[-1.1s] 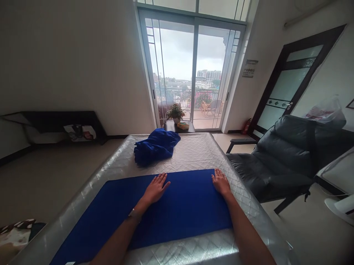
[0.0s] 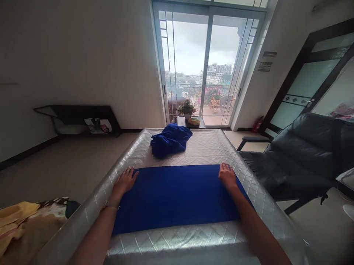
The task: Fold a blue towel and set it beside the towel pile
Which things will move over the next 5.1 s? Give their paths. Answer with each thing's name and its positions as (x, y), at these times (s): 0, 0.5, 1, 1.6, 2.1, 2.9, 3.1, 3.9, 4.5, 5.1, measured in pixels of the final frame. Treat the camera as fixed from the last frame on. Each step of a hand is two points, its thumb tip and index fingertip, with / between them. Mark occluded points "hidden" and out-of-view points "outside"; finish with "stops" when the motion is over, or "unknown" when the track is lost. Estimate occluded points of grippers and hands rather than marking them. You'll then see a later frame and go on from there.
blue towel with white tag: (180, 194) (180, 194) (180, 194) (180, 194) (180, 194) (180, 194) (180, 194) (179, 195) (183, 195) (163, 198)
left hand: (138, 173)/(133, 168) (137, 173)/(133, 168) (138, 173)/(133, 167) (137, 173)/(133, 167) (147, 177)/(147, 170) (123, 211)/(125, 201) (172, 195)/(170, 189) (258, 216)/(260, 219) (243, 210)/(246, 210) (153, 212)/(154, 211)
right hand: (220, 171)/(220, 164) (180, 175)/(184, 167) (225, 169)/(229, 164) (184, 189)/(189, 177) (233, 188)/(238, 180) (232, 170)/(233, 169) (229, 163)/(229, 164) (229, 164)/(230, 163) (231, 164)/(233, 164) (186, 157)/(184, 157)

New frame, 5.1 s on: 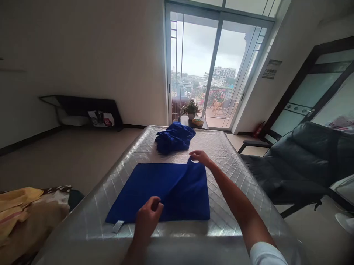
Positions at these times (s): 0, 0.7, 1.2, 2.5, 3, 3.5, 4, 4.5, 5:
blue towel with white tag: (169, 191) (154, 195) (153, 196) (171, 174) (173, 174) (189, 178) (181, 187) stops
left hand: (160, 202)/(160, 201) (111, 213)/(109, 216) (111, 212)/(108, 217) (136, 158)/(130, 156) (135, 154)/(125, 149) unknown
right hand: (191, 155)/(189, 154) (139, 162)/(137, 162) (138, 163)/(136, 163) (217, 142)/(216, 139) (222, 144)/(222, 141) (236, 142)/(234, 141) (178, 156)/(176, 151) (214, 208)/(215, 216) (207, 215)/(208, 212)

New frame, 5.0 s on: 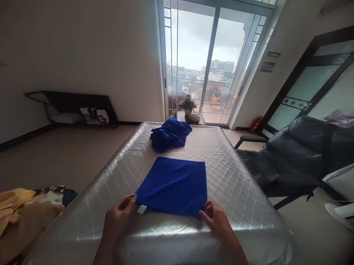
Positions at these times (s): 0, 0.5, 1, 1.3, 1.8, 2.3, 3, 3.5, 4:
blue towel with white tag: (175, 184) (176, 181) (179, 186) (179, 194) (177, 194) (182, 187) (180, 170) (179, 179) (178, 184)
left hand: (137, 197)/(136, 195) (137, 200)/(136, 193) (132, 192)/(130, 188) (121, 181)/(120, 175) (113, 173)/(111, 167) (132, 160)/(130, 157) (145, 178)/(142, 178) (143, 199)/(144, 200) (140, 210)/(143, 208)
right hand: (201, 212)/(203, 209) (211, 206)/(207, 203) (232, 195)/(226, 194) (243, 190)/(237, 192) (242, 187)/(240, 179) (240, 171)/(234, 168) (217, 183)/(212, 182) (215, 202)/(207, 202) (214, 207)/(208, 208)

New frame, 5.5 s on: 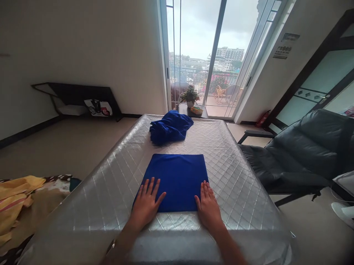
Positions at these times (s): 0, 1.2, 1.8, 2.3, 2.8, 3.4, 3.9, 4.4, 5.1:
left hand: (166, 196)/(161, 180) (194, 184)/(191, 171) (158, 184)/(150, 173) (193, 172)/(190, 163) (178, 164)/(176, 156) (159, 161)/(155, 155) (152, 160)/(151, 155) (151, 160)/(151, 156) (199, 167)/(197, 159)
right hand: (196, 196)/(202, 183) (196, 178)/(200, 168) (194, 168)/(198, 160) (195, 165)/(198, 157) stops

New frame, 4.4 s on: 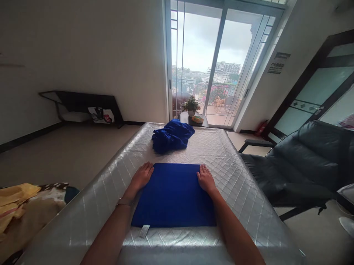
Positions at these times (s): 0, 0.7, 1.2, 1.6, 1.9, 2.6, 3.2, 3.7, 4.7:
left hand: (153, 169)/(153, 164) (201, 176)/(199, 168) (165, 171)/(159, 163) (164, 171)/(158, 163) (164, 171)/(158, 163) (195, 180)/(192, 169) (170, 185)/(165, 174) (164, 186)/(156, 174) (157, 200)/(151, 185)
right hand: (198, 172)/(201, 166) (198, 173)/(201, 166) (198, 172)/(201, 165) (197, 172)/(200, 165) (196, 175)/(200, 167) (198, 181)/(201, 172) (198, 180)/(201, 172) (199, 191)/(202, 180) (200, 197)/(204, 185)

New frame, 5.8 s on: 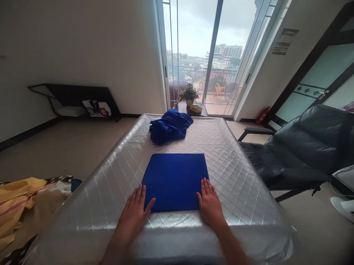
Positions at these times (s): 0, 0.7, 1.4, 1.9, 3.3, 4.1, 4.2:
right hand: (198, 193)/(202, 181) (196, 176)/(200, 167) (197, 176)/(200, 167) (195, 162)/(199, 155) stops

